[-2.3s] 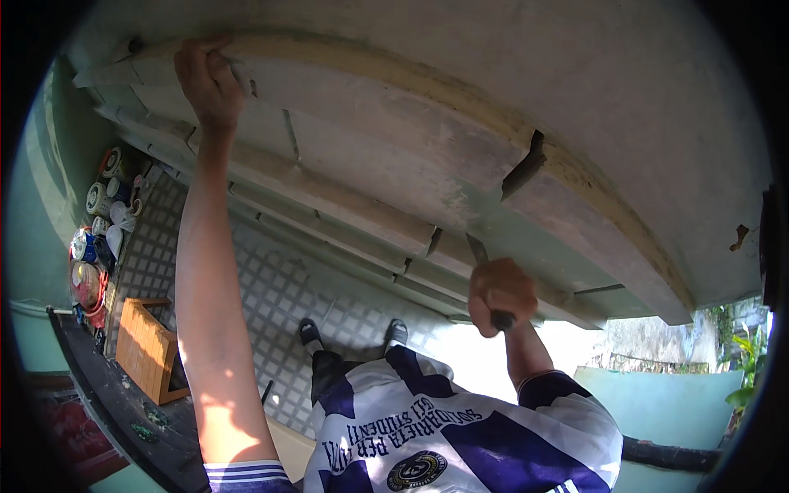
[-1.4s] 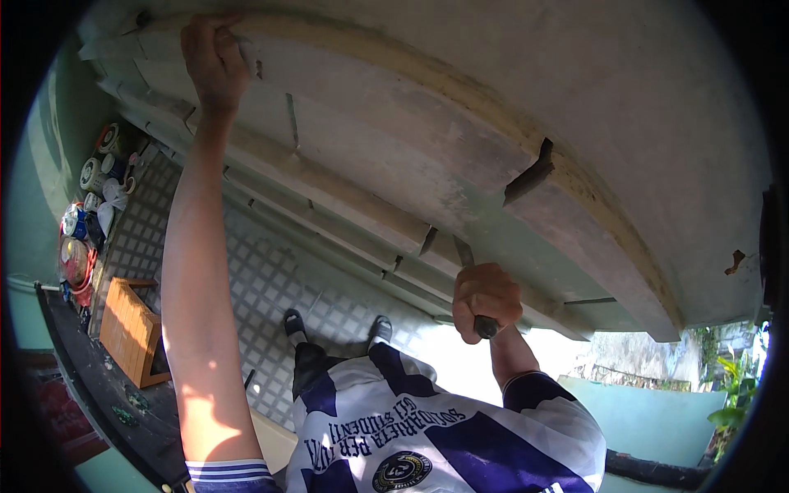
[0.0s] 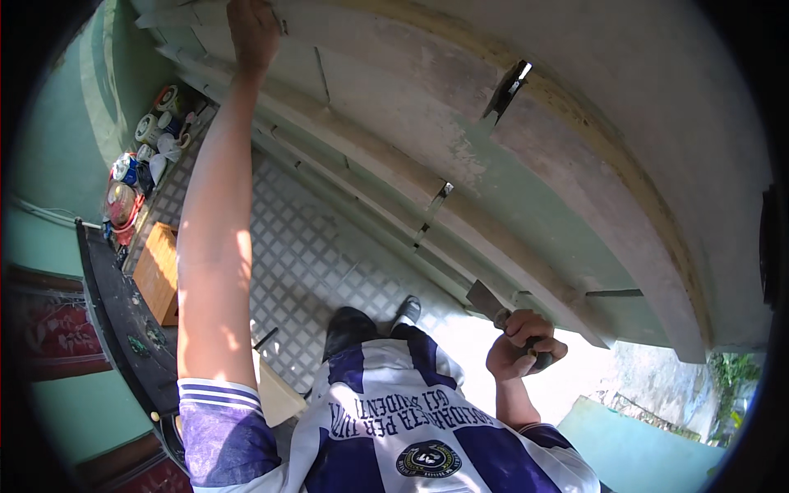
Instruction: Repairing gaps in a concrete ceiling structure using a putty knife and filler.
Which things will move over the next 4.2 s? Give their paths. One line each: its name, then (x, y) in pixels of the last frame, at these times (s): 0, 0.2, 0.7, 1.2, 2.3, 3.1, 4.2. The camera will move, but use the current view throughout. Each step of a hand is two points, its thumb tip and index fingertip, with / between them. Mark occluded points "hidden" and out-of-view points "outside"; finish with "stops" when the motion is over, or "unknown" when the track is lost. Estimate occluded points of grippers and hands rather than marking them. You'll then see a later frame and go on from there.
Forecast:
putty knife with dark handle: (507, 320) (488, 323) (471, 313) (511, 297) (496, 184) (470, 176) (479, 170)
left hand: outside (262, 3)/outside (323, 214)/(312, 189) (314, 315)/(304, 300) (372, 165)/(349, 160) (346, 118)/(330, 141) (343, 125)/(328, 140)
right hand: (522, 369)/(533, 346) (504, 360)/(522, 348) (472, 309)/(494, 318) (525, 271)/(520, 292) (503, 166)/(500, 183) (494, 194)/(497, 203) (517, 185)/(507, 194)

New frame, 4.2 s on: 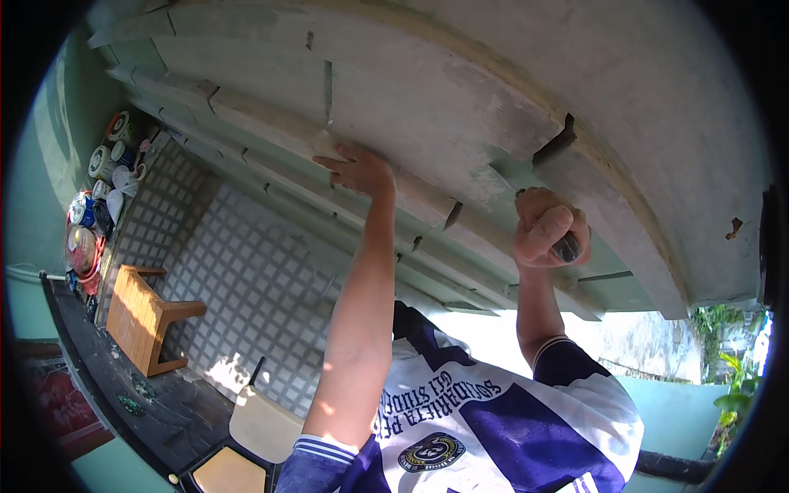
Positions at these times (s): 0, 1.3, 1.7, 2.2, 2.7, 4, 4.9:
putty knife with dark handle: (531, 205) (526, 216) (519, 209) (517, 220) (524, 220) (511, 216) (483, 209)
right hand: (570, 220)/(551, 222) (538, 198)/(527, 219) (534, 195)/(520, 215) (532, 207)/(522, 224) (544, 219)/(530, 234) (521, 208)/(516, 224) (499, 202)/(493, 219)

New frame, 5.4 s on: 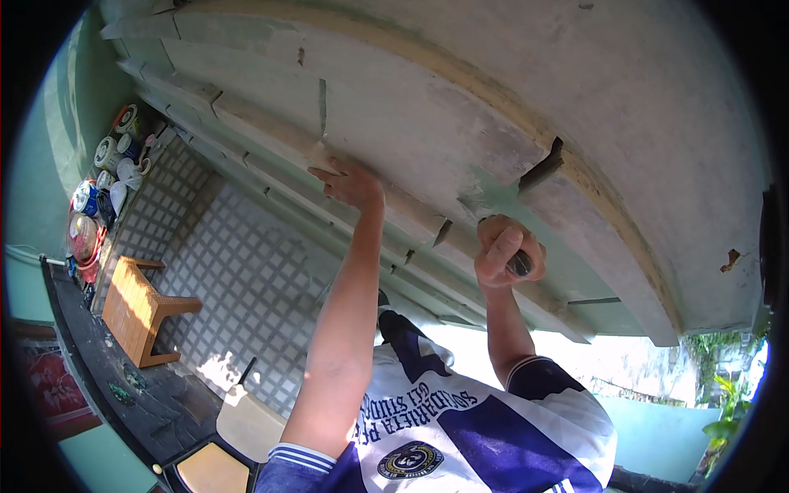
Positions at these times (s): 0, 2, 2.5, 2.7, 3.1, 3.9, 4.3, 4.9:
right hand: (522, 240)/(508, 252) (519, 231)/(506, 247) (498, 211)/(491, 228) (512, 237)/(503, 248) (520, 245)/(508, 252) (515, 225)/(505, 243) (511, 229)/(499, 242) (515, 238)/(502, 247)

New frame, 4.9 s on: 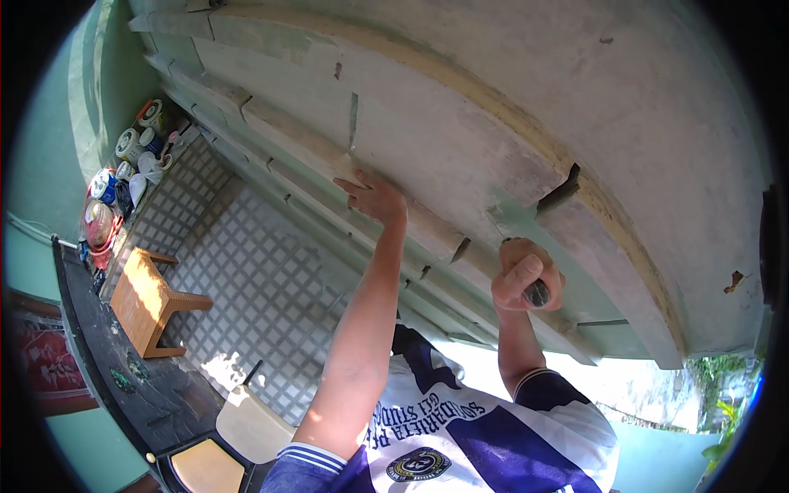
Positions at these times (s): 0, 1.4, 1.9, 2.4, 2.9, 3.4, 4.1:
putty knife with dark handle: (513, 253) (497, 234) (513, 260) (512, 247) (496, 234) (506, 248) (524, 260)
right hand: (531, 255)/(518, 263) (521, 233)/(512, 250) (516, 249)/(507, 252) (530, 245)/(520, 262) (518, 238)/(510, 252) (521, 243)/(511, 258) (543, 263)/(529, 273)

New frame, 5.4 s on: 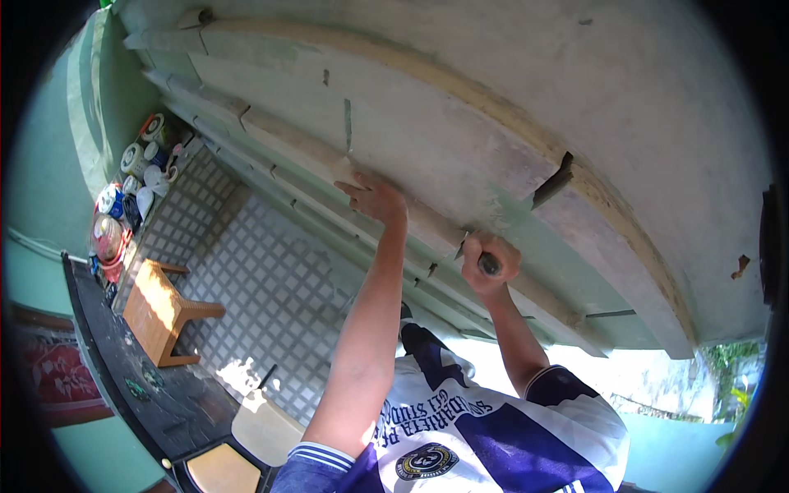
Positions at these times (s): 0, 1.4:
putty knife with dark handle: (473, 245) (514, 337)
left hand: (354, 173)/(334, 187) (433, 240)/(424, 202)
right hand: (476, 233)/(478, 246) (535, 357)/(527, 347)

